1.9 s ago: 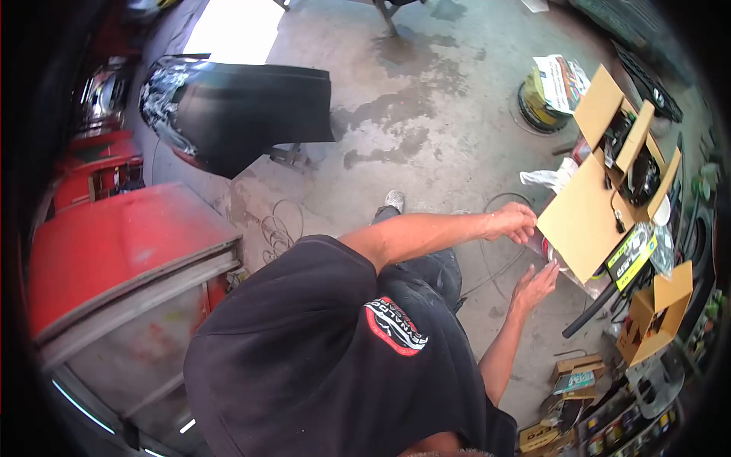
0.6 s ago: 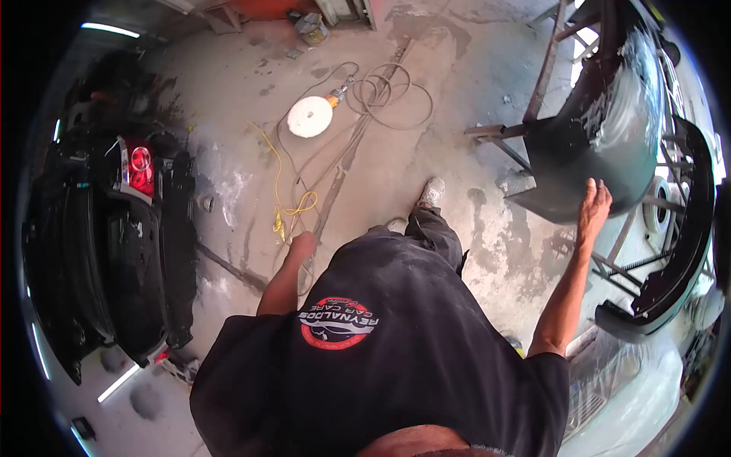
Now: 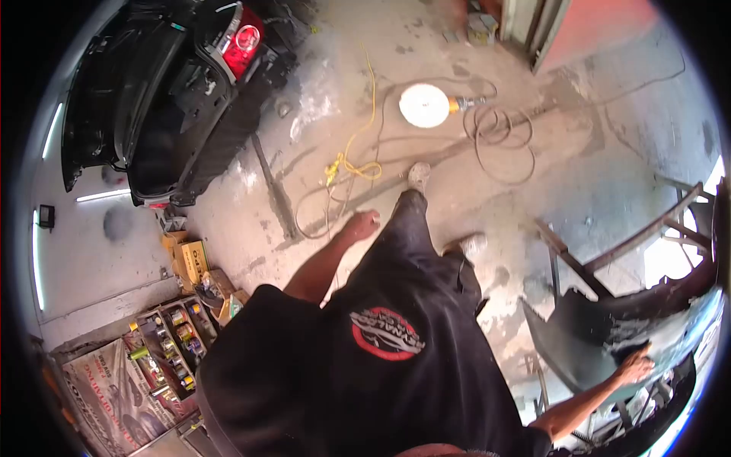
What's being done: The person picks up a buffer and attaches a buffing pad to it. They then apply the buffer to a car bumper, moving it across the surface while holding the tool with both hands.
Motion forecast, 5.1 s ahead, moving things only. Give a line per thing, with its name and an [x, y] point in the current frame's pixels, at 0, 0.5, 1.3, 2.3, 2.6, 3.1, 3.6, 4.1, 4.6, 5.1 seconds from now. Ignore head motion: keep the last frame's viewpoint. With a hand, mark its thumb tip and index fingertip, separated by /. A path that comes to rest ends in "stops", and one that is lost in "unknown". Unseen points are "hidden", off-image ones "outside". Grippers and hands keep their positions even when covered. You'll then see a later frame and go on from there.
orange electric buffer with white wool pad: [439, 105] [439, 105] [439, 105] [448, 95] [421, 89] [436, 76] [520, 70] [485, 24] [599, 159] [607, 255]

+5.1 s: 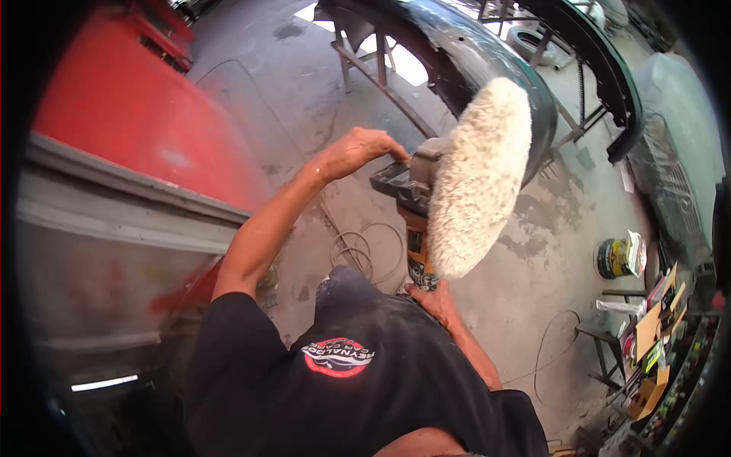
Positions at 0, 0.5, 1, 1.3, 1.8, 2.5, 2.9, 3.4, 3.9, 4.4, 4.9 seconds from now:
orange electric buffer with white wool pad: [445, 194] [449, 164] [414, 94] [417, 97] [442, 152] [395, 114] [397, 87] [411, 79] [409, 90] [401, 99] [402, 120]
left hand: [397, 144]/[404, 152] [410, 157]/[413, 146] [380, 54]/[370, 51] [393, 61]/[395, 55] [427, 127]/[424, 117] [371, 81]/[374, 74] [368, 59]/[367, 55] [381, 35]/[382, 33] [389, 53]/[386, 49] [390, 62]/[387, 58] [396, 85]/[395, 78]
right hand: [408, 285]/[414, 270] [416, 276]/[423, 258] [358, 179]/[377, 173] [363, 171]/[380, 171] [378, 214]/[413, 219] [340, 154]/[373, 164] [352, 137]/[384, 143] [359, 139]/[402, 142] [362, 148]/[410, 149] [357, 147]/[395, 149] [356, 167]/[394, 168]

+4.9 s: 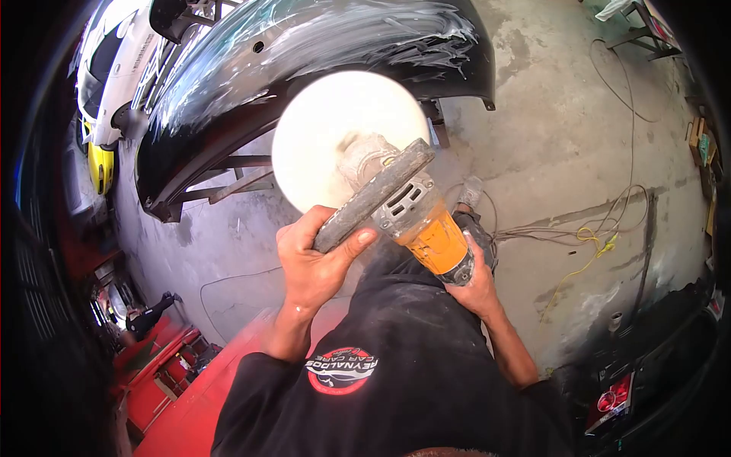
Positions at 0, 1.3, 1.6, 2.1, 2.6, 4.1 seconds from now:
orange electric buffer with white wool pad: [394, 192] [399, 167] [411, 159] [456, 143] [300, 185] [469, 174]
left hand: [373, 230]/[350, 223] [388, 191]/[364, 186] [398, 177]/[375, 171] [452, 152]/[423, 138] [264, 220]/[246, 219] [459, 177]/[442, 168]
right hand: [447, 280]/[468, 230] [439, 266]/[465, 219] [443, 263]/[472, 218] [466, 260]/[497, 220] [379, 268]/[395, 217] [480, 288]/[510, 250]

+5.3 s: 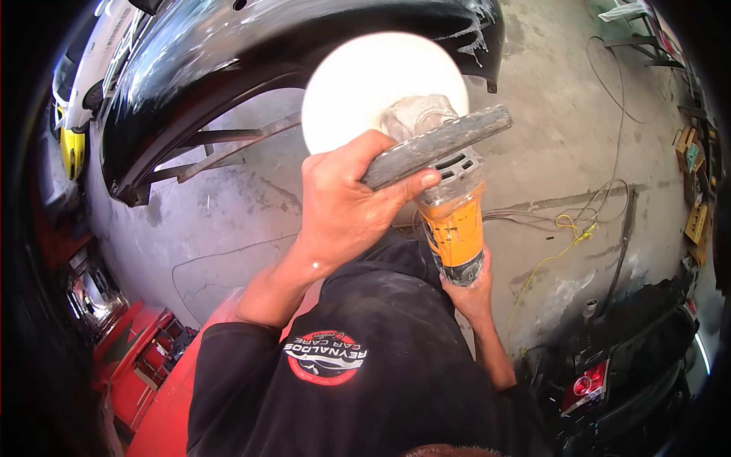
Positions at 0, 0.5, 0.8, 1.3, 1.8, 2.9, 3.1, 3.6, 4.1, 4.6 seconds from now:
orange electric buffer with white wool pad: [434, 158] [488, 135] [412, 144] [493, 121] [314, 141] [266, 140] [189, 181] [228, 172] [395, 168] [468, 164]
left hand: [429, 175]/[403, 161] [513, 139]/[490, 115] [434, 168]/[399, 155] [534, 120]/[506, 91] [251, 190]/[223, 190] [197, 193]/[184, 193] [144, 225]/[142, 226] [172, 219]/[164, 217] [360, 190]/[331, 186] [459, 170]/[432, 162]
right hand: [442, 272]/[476, 233] [457, 259]/[487, 225] [436, 263]/[469, 214] [466, 251]/[500, 217] [379, 266]/[412, 213] [364, 264]/[391, 210] [307, 257]/[302, 198] [330, 268]/[344, 213] [419, 287]/[453, 243] [467, 292]/[502, 256]

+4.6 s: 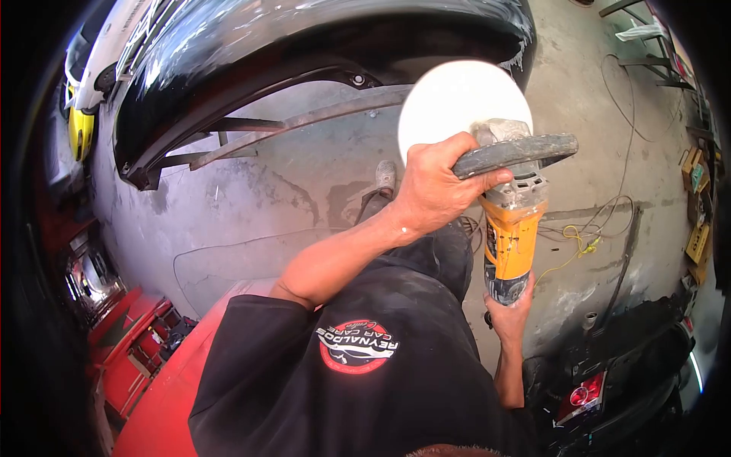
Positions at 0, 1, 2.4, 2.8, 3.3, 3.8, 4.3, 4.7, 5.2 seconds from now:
orange electric buffer with white wool pad: [503, 171] [518, 168] [483, 143] [544, 141] [411, 121] [501, 135] [532, 163] [487, 171] [514, 168]
left hand: [505, 176]/[481, 167] [542, 165]/[521, 150] [500, 164]/[469, 158] [577, 134]/[557, 115] [369, 143]/[335, 135] [520, 143]/[493, 128] [558, 156]/[539, 138] [482, 172]/[457, 164] [530, 165]/[506, 155]
right hand: [488, 293]/[522, 261] [489, 284]/[515, 256] [480, 267]/[510, 222] [508, 261]/[538, 230] [447, 263]/[483, 209] [472, 264]/[507, 228] [502, 279]/[530, 250] [478, 295]/[512, 257] [491, 294]/[519, 257]

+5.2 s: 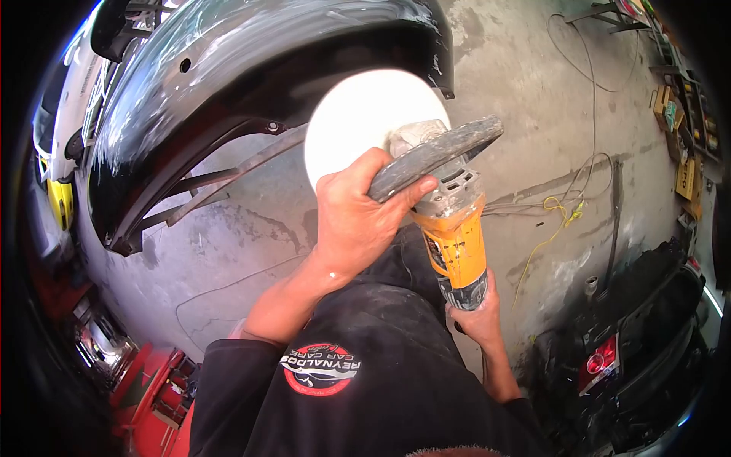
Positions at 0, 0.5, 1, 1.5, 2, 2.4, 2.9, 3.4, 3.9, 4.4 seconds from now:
orange electric buffer with white wool pad: [434, 177] [495, 156] [499, 158] [503, 139] [502, 122] [491, 159] [418, 179] [502, 162] [518, 128] [523, 116]
left hand: [429, 182]/[400, 177] [512, 135]/[493, 122] [520, 138]/[500, 129] [526, 120]/[505, 110] [531, 109]/[508, 95] [507, 146]/[486, 136] [423, 201]/[390, 207] [526, 141]/[504, 134] [552, 101]/[524, 97] [546, 90]/[520, 85]
right hand: [449, 303]/[473, 259] [486, 274]/[500, 242] [490, 272]/[505, 240] [501, 258]/[516, 223] [504, 251]/[519, 214] [496, 276]/[512, 240] [465, 289]/[482, 238] [498, 276]/[507, 242] [516, 241]/[520, 212] [524, 238]/[533, 209]

